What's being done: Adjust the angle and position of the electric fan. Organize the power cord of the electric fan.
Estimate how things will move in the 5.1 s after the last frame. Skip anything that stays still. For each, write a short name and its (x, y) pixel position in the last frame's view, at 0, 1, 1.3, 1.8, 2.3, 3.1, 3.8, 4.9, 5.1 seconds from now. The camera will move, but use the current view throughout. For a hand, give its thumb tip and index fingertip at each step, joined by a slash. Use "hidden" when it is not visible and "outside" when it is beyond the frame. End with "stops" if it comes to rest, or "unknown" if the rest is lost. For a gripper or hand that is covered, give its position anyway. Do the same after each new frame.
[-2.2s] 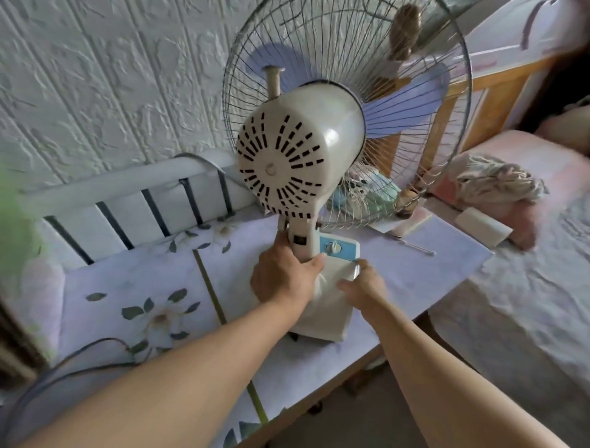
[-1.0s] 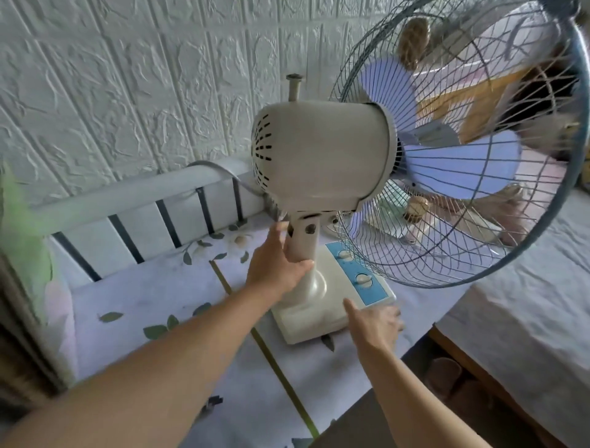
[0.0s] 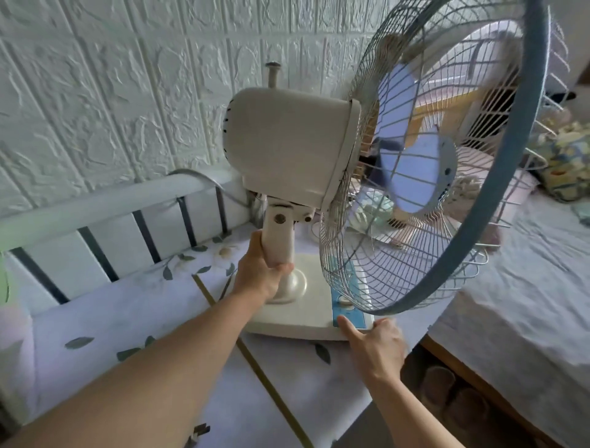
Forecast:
white electric desk fan with blue blades: (360, 185) (341, 183) (330, 191) stops
gray fan power cord with plug: (198, 432) (198, 432) (198, 432) (198, 432) (104, 404) outside outside hidden hidden
left hand: (293, 261)/(270, 234) (282, 258)/(262, 230) (275, 284)/(245, 245) (183, 373)/(178, 335) (169, 441)/(172, 425) (109, 427)/(104, 408) outside unknown
right hand: (342, 312)/(370, 328) (331, 312)/(363, 322) (324, 329)/(369, 314) (267, 377)/(322, 339) (244, 383)/(295, 344) (205, 377)/(230, 343) outside unknown

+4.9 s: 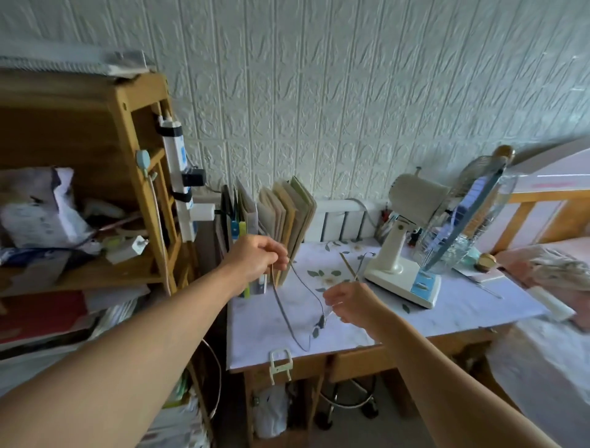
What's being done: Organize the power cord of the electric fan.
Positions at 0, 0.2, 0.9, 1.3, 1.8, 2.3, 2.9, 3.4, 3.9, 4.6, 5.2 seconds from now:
gray fan power cord with plug: (290, 282) (293, 262) (264, 242) (279, 251) (259, 210) (254, 175) (246, 187) (253, 196) (303, 319) (330, 312) (314, 324)
left hand: (272, 256)/(284, 255) (273, 244)/(282, 229) (220, 243)/(235, 248) (297, 220)/(309, 232) (250, 204)/(257, 216) (244, 170)/(253, 182) (232, 193)/(237, 191) (240, 197)/(240, 190) (292, 222)/(291, 215) (318, 324)/(314, 321) (298, 342)/(302, 338)
right hand: (340, 306)/(323, 300) (340, 280)/(333, 262) (340, 260)/(336, 267) (311, 227)/(307, 235) (328, 217)/(328, 229) (296, 195)/(289, 188) (273, 186)/(264, 187) (288, 193)/(279, 181) (326, 227)/(329, 210) (377, 301)/(374, 282) (365, 313)/(358, 296)

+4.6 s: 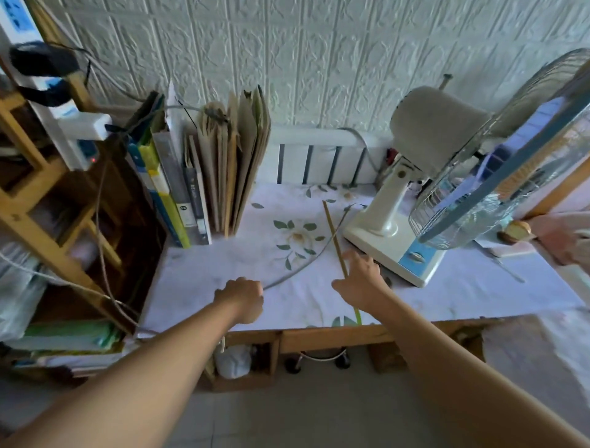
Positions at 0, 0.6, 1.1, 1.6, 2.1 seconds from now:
gray fan power cord with plug: (267, 287) (248, 298) (237, 297) (216, 300) (213, 288)
left hand: (255, 298)/(258, 290) (227, 316)/(239, 308) (214, 305)/(226, 300) (200, 299)/(209, 294) (187, 291)/(196, 285)
right hand: (338, 279)/(342, 250) (323, 290)/(321, 264) (303, 293)/(298, 268) (282, 295)/(277, 273) (282, 291)/(279, 267)

